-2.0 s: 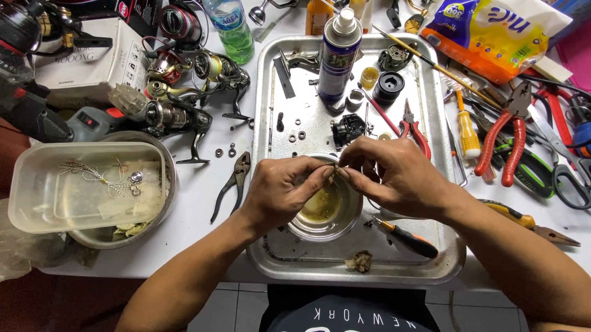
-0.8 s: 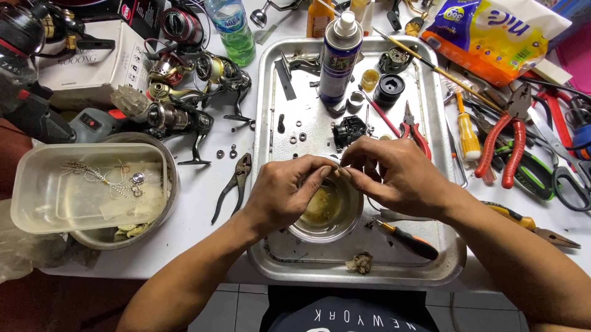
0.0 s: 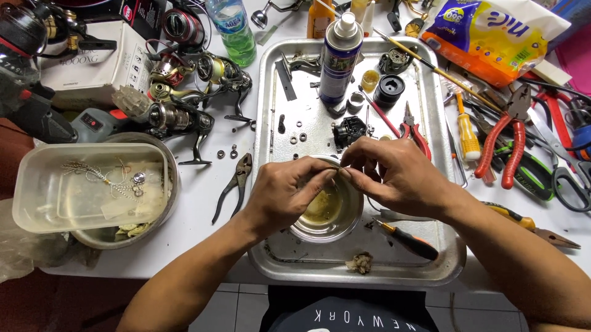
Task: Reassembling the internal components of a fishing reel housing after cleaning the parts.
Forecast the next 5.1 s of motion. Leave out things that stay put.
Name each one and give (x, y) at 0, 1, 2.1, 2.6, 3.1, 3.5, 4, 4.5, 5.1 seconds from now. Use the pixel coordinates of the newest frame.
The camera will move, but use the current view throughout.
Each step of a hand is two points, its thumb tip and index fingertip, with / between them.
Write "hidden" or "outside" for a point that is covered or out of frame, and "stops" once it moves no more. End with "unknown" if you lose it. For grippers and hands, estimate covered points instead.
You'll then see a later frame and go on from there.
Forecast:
small brown sandpaper piece: (338, 170) (340, 170) (355, 151) (348, 156) (338, 163) (332, 166) (331, 166) (341, 157) (334, 163)
left hand: (329, 174)/(333, 173) (330, 175)/(331, 177) (328, 169)/(338, 170) (324, 167)/(336, 162) (331, 171)/(335, 168) stops
right hand: (347, 172)/(342, 165) (346, 171)/(344, 164) (359, 151)/(360, 152) (355, 155)/(351, 156) (344, 163)/(343, 165) (336, 167)/(337, 169) (334, 169)/(335, 168) (343, 156)/(346, 159) (332, 168)/(335, 171)

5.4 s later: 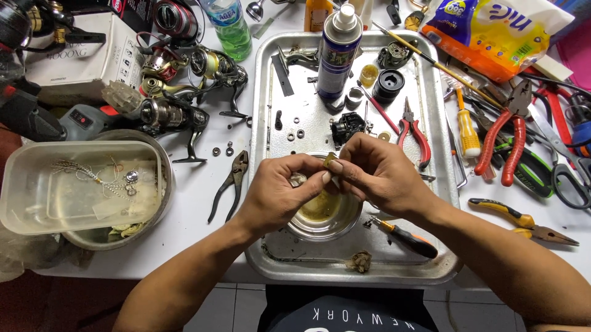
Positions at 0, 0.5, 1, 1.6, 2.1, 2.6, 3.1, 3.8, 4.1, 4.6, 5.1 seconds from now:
small brown sandpaper piece: (330, 160) (330, 159) (335, 148) (328, 156) (329, 155) (328, 153) (328, 153) (329, 154) (329, 152) (331, 148) (340, 145)
left hand: (338, 176)/(342, 170) (331, 171)/(337, 167) (324, 167)/(330, 163) (331, 171)/(333, 166) (337, 177)/(339, 172) (337, 177)/(341, 169) (338, 179)/(343, 174) (335, 177)/(339, 170) (337, 178)/(341, 171) (338, 179)/(344, 172) (326, 170)/(332, 166)
right hand: (330, 165)/(335, 170) (333, 164)/(340, 175) (341, 150)/(345, 163) (330, 160)/(338, 171) (332, 160)/(340, 169) (333, 159)/(339, 170) (333, 159)/(340, 171) (331, 160)/(340, 170) (331, 159)/(338, 170) (335, 153)/(341, 166) (346, 150)/(346, 165)

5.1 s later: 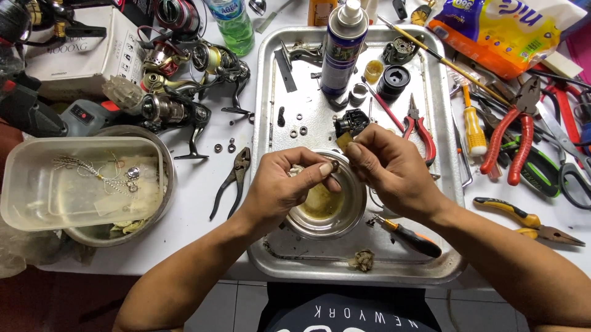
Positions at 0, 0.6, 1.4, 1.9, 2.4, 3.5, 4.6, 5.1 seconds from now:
small brown sandpaper piece: (344, 142) (335, 154) (335, 153) (344, 139) (342, 147) (351, 150) (335, 162) (332, 169)
right hand: (350, 147)/(349, 163) (335, 158)/(342, 169) (336, 157)/(343, 168) (349, 142)/(347, 156) (342, 159)/(340, 160) (346, 162)/(343, 159) (335, 163)/(342, 179) (338, 166)/(343, 183)

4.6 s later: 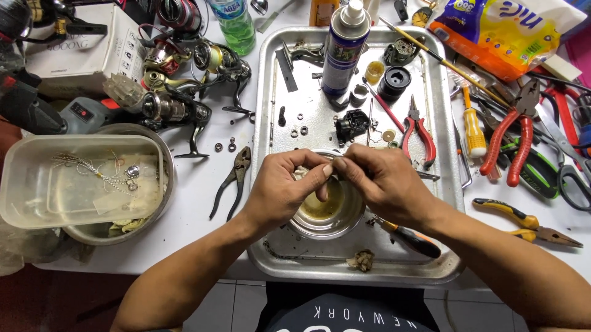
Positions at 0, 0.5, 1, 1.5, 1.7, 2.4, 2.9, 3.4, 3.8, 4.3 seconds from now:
tiny metal reel part: (332, 168) (329, 167) (337, 170) (341, 185) (343, 188) (334, 187) (334, 173) stops
left hand: (334, 170)/(338, 170) (332, 168)/(336, 168) (329, 174)/(337, 167) (332, 192)/(337, 188) (333, 196)/(338, 192) (334, 189)/(337, 188) (333, 174)/(336, 171) (334, 176)/(338, 171) stops
right hand: (336, 163)/(343, 179) (339, 165)/(344, 183) (346, 158)/(344, 171) (349, 180)/(343, 185) (355, 191)/(349, 194) (362, 181)/(348, 179) (346, 164)/(345, 158) (339, 168)/(340, 175) (341, 166)/(346, 177) (341, 164)/(346, 175)

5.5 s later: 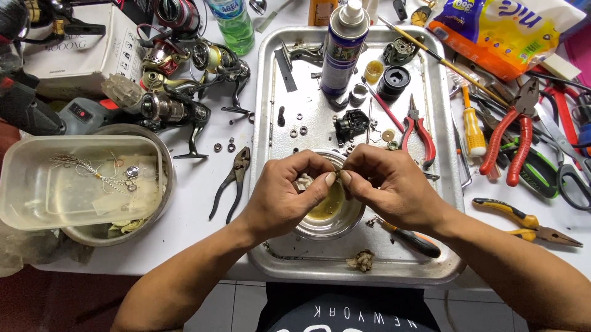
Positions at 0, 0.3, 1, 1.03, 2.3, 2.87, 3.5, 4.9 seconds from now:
left hand: (332, 175)/(339, 172) (332, 176)/(339, 174) (332, 176)/(339, 172) (333, 175)/(339, 172) (332, 176)/(338, 173) (335, 178)/(343, 175) (334, 184)/(339, 185) (332, 182)/(337, 183)

